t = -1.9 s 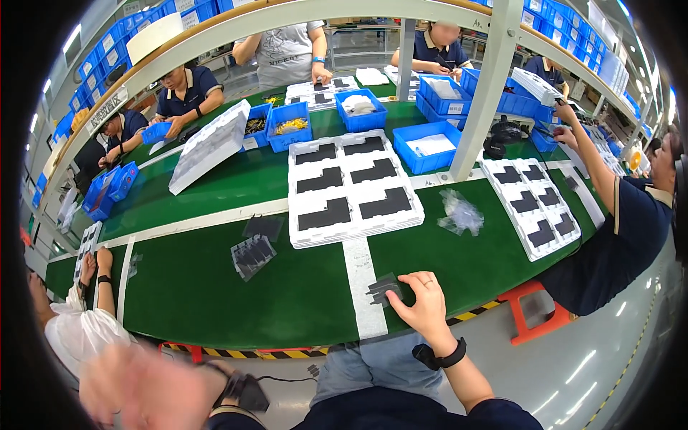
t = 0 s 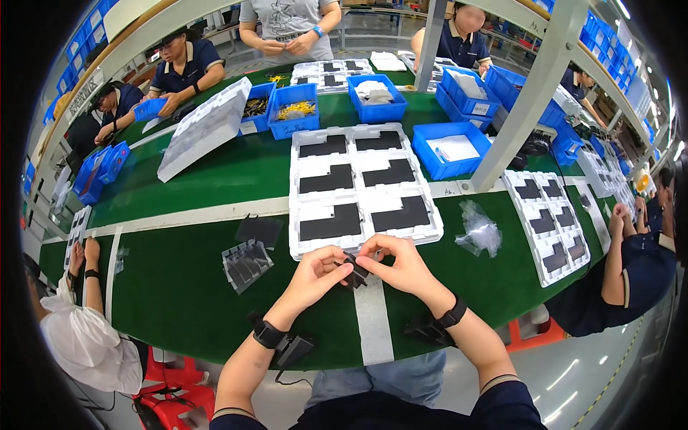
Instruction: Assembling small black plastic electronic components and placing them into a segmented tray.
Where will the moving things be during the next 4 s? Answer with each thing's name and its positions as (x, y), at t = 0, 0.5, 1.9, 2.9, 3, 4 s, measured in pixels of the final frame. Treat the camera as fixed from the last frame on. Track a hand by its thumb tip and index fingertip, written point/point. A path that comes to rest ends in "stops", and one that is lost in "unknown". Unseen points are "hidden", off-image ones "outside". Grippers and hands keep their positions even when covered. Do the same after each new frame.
clear film sheet with black adhesive strips: (356, 273) (361, 296) (364, 307) stops
black L-shaped plastic plate: (328, 180) (328, 180) (326, 180) (341, 253) (342, 254) (345, 259)
small black adhesive strip: (353, 258) (405, 203) hidden hidden hidden (349, 250)
left hand: (349, 266)/(349, 263) (359, 295)/(361, 276) (362, 273)/(356, 274) (340, 256)/(339, 235) (341, 256)/(340, 237) (342, 256)/(340, 246)
right hand: (359, 262)/(361, 256) (402, 216)/(406, 215) (345, 179)/(338, 158) (358, 260)/(355, 249) (359, 259)/(356, 249) (362, 250)/(366, 245)

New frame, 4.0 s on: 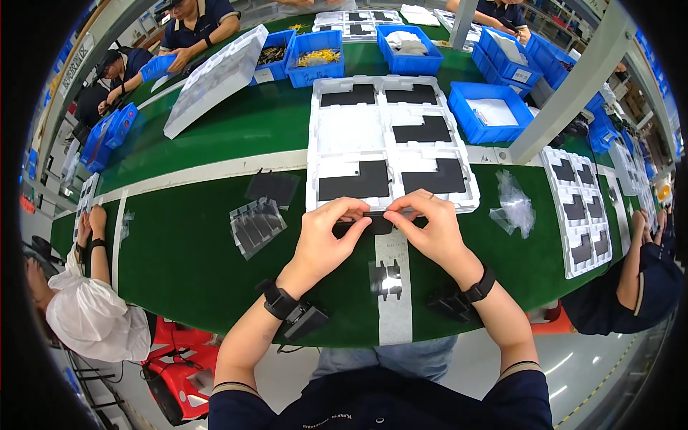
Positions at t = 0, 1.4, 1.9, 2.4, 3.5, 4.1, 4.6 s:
small black adhesive strip: (375, 214) (377, 215) (378, 216) (377, 218) (402, 190) (373, 216) (373, 216)
right hand: (389, 215)/(394, 210) (391, 220)/(399, 215) (389, 224)/(401, 222) (384, 237)/(390, 234) (404, 203)/(403, 194) (386, 220)/(387, 212) (385, 220)/(386, 213)

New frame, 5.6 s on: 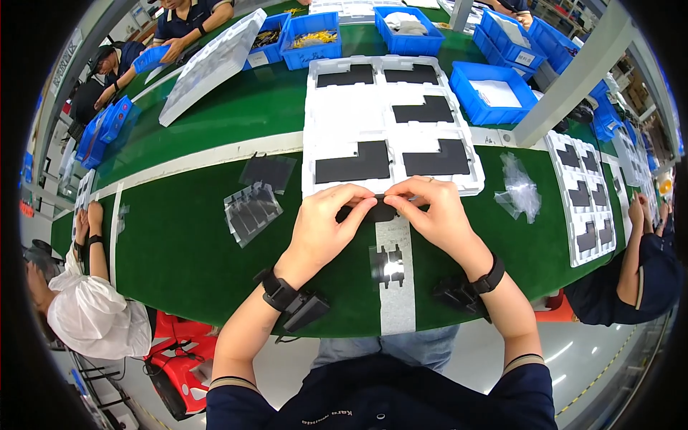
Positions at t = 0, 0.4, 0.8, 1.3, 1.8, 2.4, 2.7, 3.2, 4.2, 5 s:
black L-shaped plastic plate: (373, 212) (374, 210) (374, 211) (374, 208) (375, 210) (375, 210) (374, 210) (370, 205) (363, 199) (363, 199)
left hand: (369, 202)/(368, 195) (369, 202)/(366, 195) (369, 201)/(368, 193) (369, 204)/(366, 191) (365, 202)/(364, 193) (367, 200)/(365, 196) (367, 200)/(363, 196) (352, 191)/(357, 188) (382, 223)/(382, 227) (381, 221)/(378, 230)
right hand: (390, 198)/(391, 194) (391, 197)/(392, 195) (393, 199)/(392, 193) (389, 203)/(389, 194) (391, 200)/(393, 195) (389, 200)/(392, 196) (389, 199)/(392, 195) (392, 195)/(391, 182) (394, 224)/(394, 185) (395, 225)/(394, 178)

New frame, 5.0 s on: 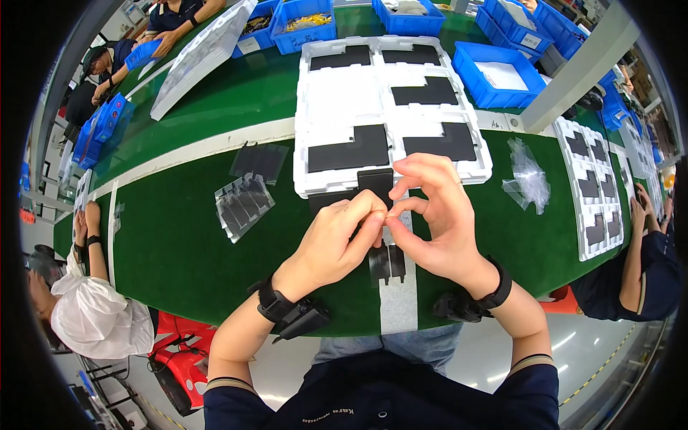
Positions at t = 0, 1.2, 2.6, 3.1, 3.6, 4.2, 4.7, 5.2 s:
right hand: (394, 219)/(393, 167) (392, 216)/(384, 181) (390, 217)/(385, 173) (390, 218)/(382, 175) (388, 222)/(375, 187) (391, 217)/(384, 173) (387, 225)/(378, 176) (390, 217)/(389, 164)

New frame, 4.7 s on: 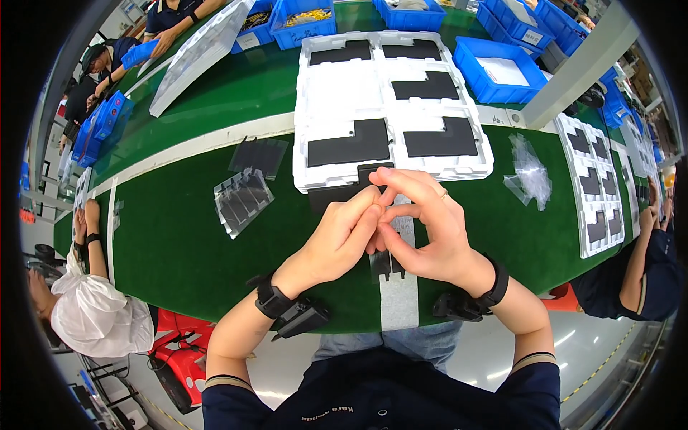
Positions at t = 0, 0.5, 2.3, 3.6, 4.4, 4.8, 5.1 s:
left hand: (376, 203)/(379, 220) (376, 201)/(379, 217) (384, 210)/(382, 216) (373, 204)/(374, 212) (378, 205)/(378, 210) (378, 203)/(378, 210) (357, 199)/(365, 207)
right hand: (388, 219)/(378, 169) (391, 211)/(389, 157) (390, 215)/(387, 163) (387, 209)/(382, 162) (385, 210)/(375, 165) (383, 211)/(374, 171) (379, 210)/(373, 175)

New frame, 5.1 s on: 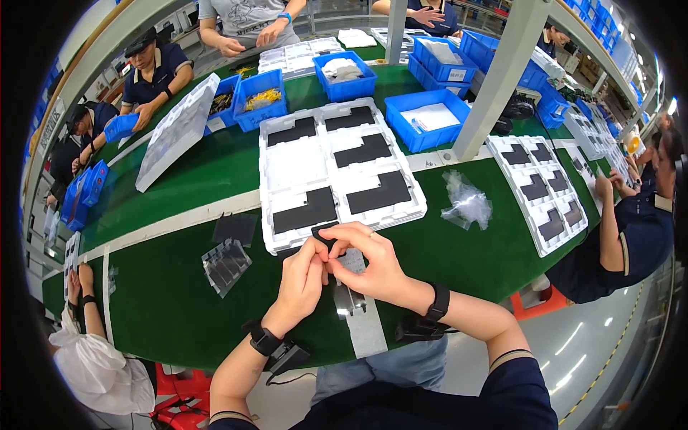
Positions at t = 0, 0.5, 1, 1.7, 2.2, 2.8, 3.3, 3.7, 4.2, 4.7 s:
left hand: (316, 254)/(324, 259) (313, 245)/(318, 250) (323, 252)/(324, 257) (333, 255)/(331, 261) (339, 260)/(336, 264) (340, 260)/(338, 263) (340, 263)/(338, 267) (338, 261)/(337, 269) (323, 247)/(330, 262) (335, 255)/(335, 262)
right hand: (334, 260)/(323, 233) (331, 260)/(325, 232) (332, 261)/(327, 234) (335, 262)/(330, 229) (332, 265)/(332, 241) (336, 264)/(332, 242) (336, 266)/(334, 235) (334, 267)/(335, 233) (332, 260)/(336, 229) (337, 260)/(337, 225)

